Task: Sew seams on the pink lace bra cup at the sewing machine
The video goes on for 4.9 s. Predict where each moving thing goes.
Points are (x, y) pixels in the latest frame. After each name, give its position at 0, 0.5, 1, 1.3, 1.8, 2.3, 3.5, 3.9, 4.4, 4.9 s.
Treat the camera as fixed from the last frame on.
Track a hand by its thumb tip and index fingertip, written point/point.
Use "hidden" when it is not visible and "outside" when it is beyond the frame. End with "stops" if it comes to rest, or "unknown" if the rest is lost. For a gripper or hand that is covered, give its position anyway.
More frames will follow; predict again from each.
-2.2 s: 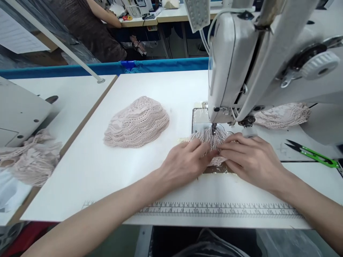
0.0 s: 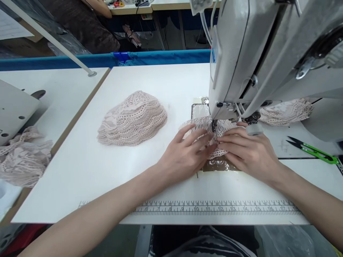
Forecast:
pink lace bra cup: (215, 137) (215, 134) (213, 129) (210, 126) (209, 125) (207, 120) (206, 115) (205, 131) (209, 151) (219, 153)
left hand: (208, 154)/(218, 147) (209, 152)/(217, 144) (209, 140)/(217, 135) (211, 152)/(216, 141) (211, 151)/(214, 141) (211, 147)/(214, 136) (208, 144)/(212, 130) (207, 143)/(210, 137) (207, 144)/(214, 138) (217, 158)/(219, 142)
right hand: (225, 147)/(218, 148) (226, 144)/(218, 143) (225, 136)/(219, 134) (222, 145)/(217, 139) (221, 145)/(217, 137) (221, 143)/(217, 133) (222, 141)/(218, 130) (222, 145)/(217, 146) (223, 149)/(215, 145) (225, 140)/(220, 130)

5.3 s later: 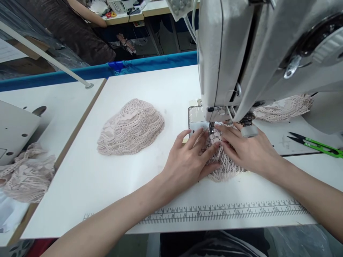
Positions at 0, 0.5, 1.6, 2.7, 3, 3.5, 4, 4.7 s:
pink lace bra cup: (220, 156) (222, 153) (221, 144) (216, 139) (215, 135) (210, 130) (210, 129) (208, 121)
left hand: (220, 163)/(219, 144) (220, 161)/(219, 141) (212, 159)/(215, 146) (208, 155)/(216, 144) (212, 159)/(215, 146) (216, 160)/(214, 141) (215, 160)/(212, 141) (214, 152)/(210, 133)
right hand: (224, 140)/(217, 128) (225, 139)/(218, 128) (233, 151)/(218, 152) (226, 148)/(214, 147) (225, 149)/(214, 147) (226, 145)/(215, 142) (221, 147)/(216, 143) (218, 144)/(215, 135)

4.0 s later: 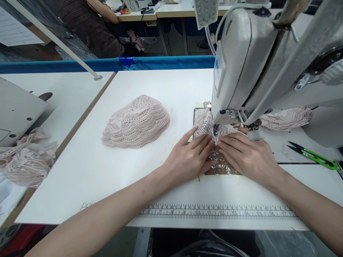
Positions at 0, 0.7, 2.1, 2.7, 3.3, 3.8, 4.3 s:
pink lace bra cup: (215, 131) (213, 123) (219, 177) (225, 168) stops
left hand: (217, 161)/(216, 142) (216, 153)/(214, 135) (209, 147)/(216, 150) (211, 185)/(222, 168) (211, 188)/(219, 174) (211, 193)/(219, 173) (209, 191)/(219, 169)
right hand: (224, 149)/(219, 144) (221, 145)/(218, 137) (223, 159)/(221, 160) (231, 146)/(231, 154) (230, 145)/(228, 149) (228, 145)/(228, 149) (229, 144)/(236, 153)

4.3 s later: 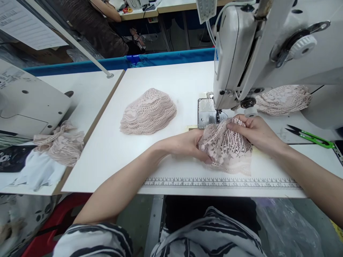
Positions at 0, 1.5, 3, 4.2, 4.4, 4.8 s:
pink lace bra cup: (227, 145) (217, 162) (222, 164) (218, 158) stops
left hand: (212, 163)/(220, 148) (210, 147)/(206, 150) (217, 137)/(215, 132) (222, 146)/(221, 143) (223, 143)/(222, 143) (222, 142)/(219, 143)
right hand: (228, 125)/(235, 134) (221, 191)/(219, 194) (221, 140)/(223, 143) (220, 132)/(222, 133) stops

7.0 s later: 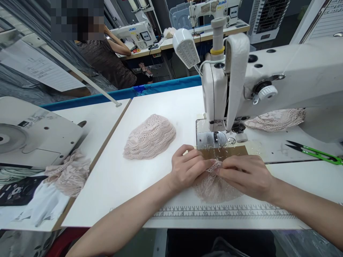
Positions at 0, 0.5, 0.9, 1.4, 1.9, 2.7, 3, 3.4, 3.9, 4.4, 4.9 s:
pink lace bra cup: (215, 183) (215, 183) (215, 183) (222, 189) (218, 181) (217, 179) (217, 180) (216, 179) (214, 175) stops
left hand: (213, 164)/(213, 164) (212, 161)/(212, 163) (212, 161)/(212, 163) (222, 167)/(220, 170) (218, 158)/(212, 168) (217, 158)/(213, 168) (218, 159)/(220, 163) (218, 157)/(217, 163) (216, 155)/(215, 158) (214, 151)/(215, 158) (214, 150)/(215, 157)
right hand: (224, 170)/(221, 176) (222, 170)/(221, 174) (222, 170)/(221, 174) (223, 160)/(220, 159) (220, 152)/(223, 154) (220, 152)/(223, 154) (220, 153)/(221, 154) (219, 155)/(220, 154) (218, 158)/(218, 147) stops

